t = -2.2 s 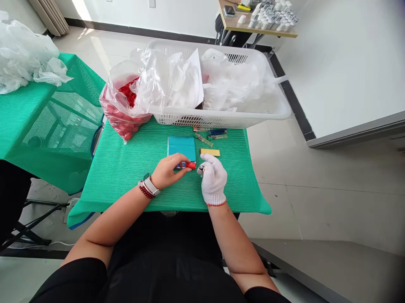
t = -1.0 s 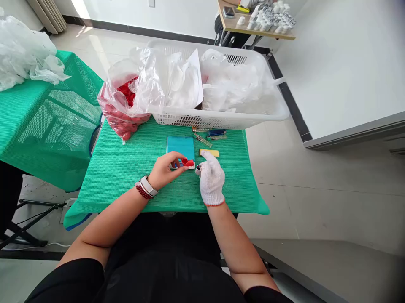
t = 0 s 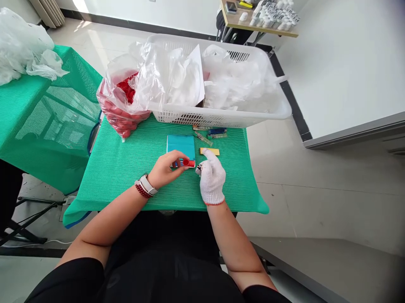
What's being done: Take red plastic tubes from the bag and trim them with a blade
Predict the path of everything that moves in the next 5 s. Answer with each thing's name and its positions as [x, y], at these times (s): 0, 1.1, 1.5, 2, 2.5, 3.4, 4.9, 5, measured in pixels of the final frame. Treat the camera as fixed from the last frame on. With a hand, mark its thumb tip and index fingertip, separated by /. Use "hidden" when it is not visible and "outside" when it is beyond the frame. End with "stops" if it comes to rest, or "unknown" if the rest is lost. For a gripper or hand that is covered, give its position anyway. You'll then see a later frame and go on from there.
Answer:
red plastic tube: [190, 164] [191, 168] [190, 165] [192, 166] [186, 162] hidden [181, 161] [181, 162]
black utility knife: [199, 170] [201, 170] [199, 170] [201, 170] [232, 152] [226, 154] [229, 158] [229, 158]
left hand: [189, 167]/[189, 161] [190, 169]/[191, 165] [189, 168]/[190, 163] [190, 169]/[191, 164] [183, 162]/[186, 162] [184, 160]/[188, 161] [179, 162]/[182, 159] [179, 162]/[181, 160]
right hand: [206, 161]/[203, 150] [207, 160]/[204, 151] [205, 161]/[203, 152] [207, 161]/[203, 152] [231, 151]/[233, 144] [229, 153]/[227, 149] [187, 169]/[184, 160] [186, 168]/[183, 160]

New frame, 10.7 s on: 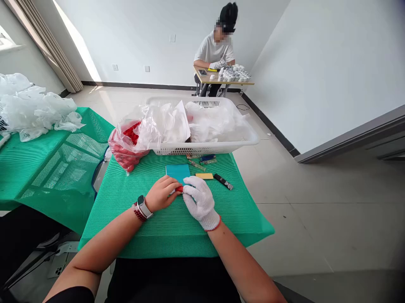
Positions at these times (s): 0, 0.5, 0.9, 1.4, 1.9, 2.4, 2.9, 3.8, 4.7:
left hand: [180, 191]/[183, 188] [181, 187]/[181, 187] [182, 191]/[184, 193] [178, 190]/[180, 188] [177, 188]/[175, 185] [180, 194]/[177, 191] [181, 195]/[177, 193] [181, 195]/[178, 191] [181, 195]/[183, 192]

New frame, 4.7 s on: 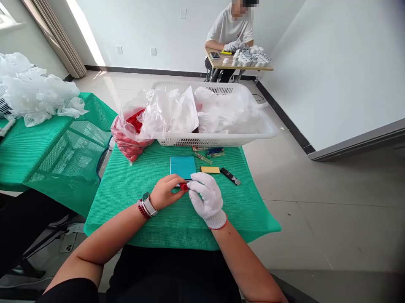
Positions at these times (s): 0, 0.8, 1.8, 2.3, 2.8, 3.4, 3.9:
right hand: [193, 190]/[189, 184] [189, 190]/[188, 185] [188, 190]/[185, 187] [187, 191]/[184, 188] [184, 192]/[182, 188] [187, 189]/[186, 186] [192, 189]/[189, 181]

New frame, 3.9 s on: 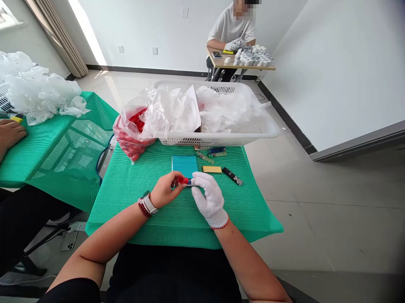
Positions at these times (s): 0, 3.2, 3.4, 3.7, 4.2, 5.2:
red plastic tube: [184, 180] [214, 191] [212, 180] [168, 184] [176, 187] hidden
small translucent white bag: hidden hidden [183, 128] [187, 153] [195, 196] [187, 202]
left hand: [186, 184]/[184, 180] [211, 183]/[210, 180] [209, 177]/[209, 176] [175, 189]/[179, 176] [180, 190]/[175, 183] [192, 214]/[195, 183]

